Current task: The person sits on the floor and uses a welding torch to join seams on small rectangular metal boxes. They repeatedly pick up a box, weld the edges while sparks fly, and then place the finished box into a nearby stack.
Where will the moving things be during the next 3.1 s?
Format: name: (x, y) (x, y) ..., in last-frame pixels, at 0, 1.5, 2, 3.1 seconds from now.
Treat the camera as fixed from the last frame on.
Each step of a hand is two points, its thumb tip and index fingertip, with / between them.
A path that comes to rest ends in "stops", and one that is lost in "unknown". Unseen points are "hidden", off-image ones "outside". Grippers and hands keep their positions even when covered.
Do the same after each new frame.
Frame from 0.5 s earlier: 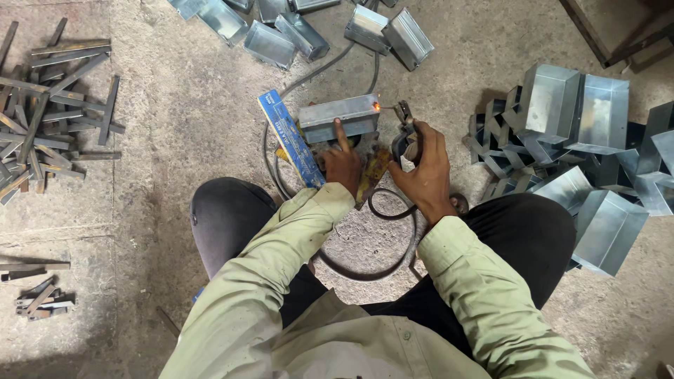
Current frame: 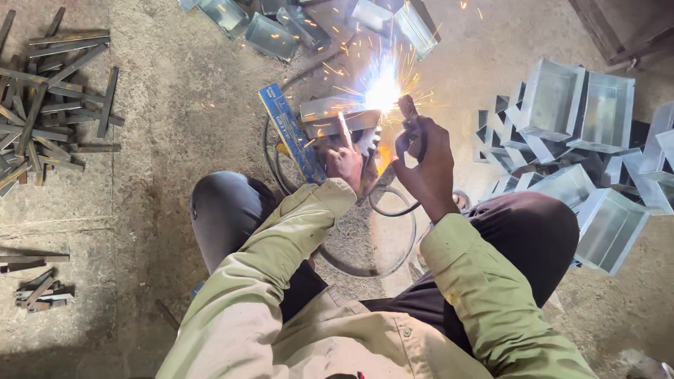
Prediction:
welding electrode holder: (411, 128) (329, 144) (328, 152) (431, 136)
left hand: (355, 153)/(349, 152) (353, 164)/(349, 146) (355, 162)/(348, 142) (331, 119)/(344, 105)
right hand: (394, 156)/(418, 116) (326, 171)/(329, 135) (325, 162)/(334, 134) (403, 161)/(448, 133)

